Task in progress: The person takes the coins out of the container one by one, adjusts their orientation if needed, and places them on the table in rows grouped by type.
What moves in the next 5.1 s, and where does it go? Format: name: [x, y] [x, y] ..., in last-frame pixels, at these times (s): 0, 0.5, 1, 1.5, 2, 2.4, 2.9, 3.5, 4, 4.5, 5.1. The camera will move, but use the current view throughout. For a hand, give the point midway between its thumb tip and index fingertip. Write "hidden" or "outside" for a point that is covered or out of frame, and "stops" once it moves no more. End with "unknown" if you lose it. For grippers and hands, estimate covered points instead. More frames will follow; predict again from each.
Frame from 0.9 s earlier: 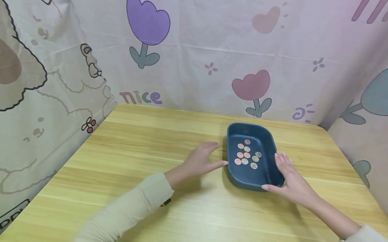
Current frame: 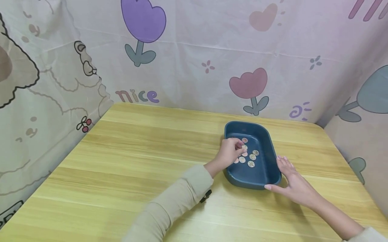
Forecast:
copper coin: [236, 161] hidden hidden hidden [248, 158] [246, 150] [228, 144] [209, 151] stops
left hand: [242, 149] [240, 157] [239, 157] [241, 158] [242, 156] [241, 149] [221, 144] [201, 153] [201, 154] [203, 152] [236, 139]

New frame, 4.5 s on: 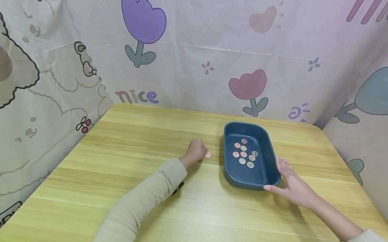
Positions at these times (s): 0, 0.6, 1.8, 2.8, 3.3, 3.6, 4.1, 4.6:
copper coin: [236, 155] [236, 155] hidden hidden hidden [244, 161] [248, 163] [253, 155]
left hand: [203, 152] [236, 140] [236, 149] [237, 153] [236, 155] [241, 160] [243, 161] [247, 153]

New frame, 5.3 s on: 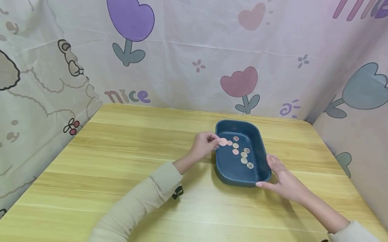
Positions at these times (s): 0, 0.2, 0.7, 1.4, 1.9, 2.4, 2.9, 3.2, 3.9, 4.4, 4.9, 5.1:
copper coin: [223, 142] [211, 141] [191, 148] [189, 152] stops
left hand: [217, 142] [204, 142] [185, 149] [182, 155] [191, 145] [218, 142] [240, 147] [245, 149] [244, 159] [245, 161] stops

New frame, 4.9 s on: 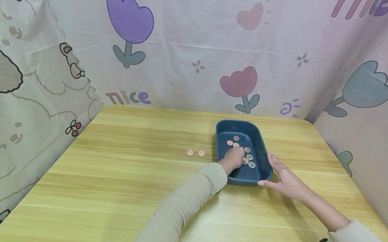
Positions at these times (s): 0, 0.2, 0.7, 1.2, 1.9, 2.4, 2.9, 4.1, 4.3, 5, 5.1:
silver coin: [246, 161] [246, 161] [246, 162] [245, 163] [248, 165] [248, 156] [234, 152] [200, 166] stops
left hand: [242, 163] [243, 163] [245, 163] [242, 167] [244, 164] [243, 155] [228, 152] [193, 168] [191, 169] [200, 160] [205, 156]

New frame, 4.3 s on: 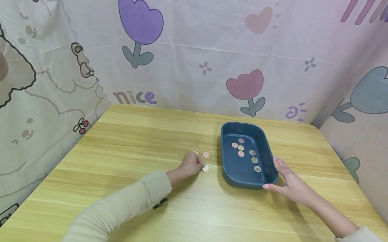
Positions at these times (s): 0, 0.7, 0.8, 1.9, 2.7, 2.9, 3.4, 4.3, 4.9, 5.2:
silver coin: [258, 169] [258, 169] [258, 169] [258, 169] [258, 168] [258, 168] [257, 170] [258, 165] [241, 159] [224, 158]
left hand: [196, 169] [205, 161] [210, 157] [254, 157] [256, 168] [256, 169] [252, 172] [253, 164] [235, 159] [218, 159]

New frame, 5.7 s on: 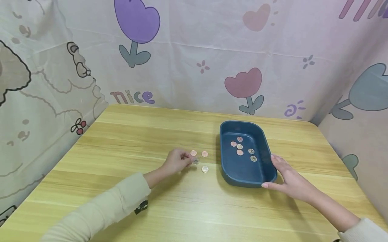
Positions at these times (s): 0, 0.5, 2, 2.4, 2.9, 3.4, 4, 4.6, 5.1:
left hand: [189, 162] [184, 169] [193, 159] [218, 150] [240, 144] [246, 144] [238, 152] [240, 153] [242, 153]

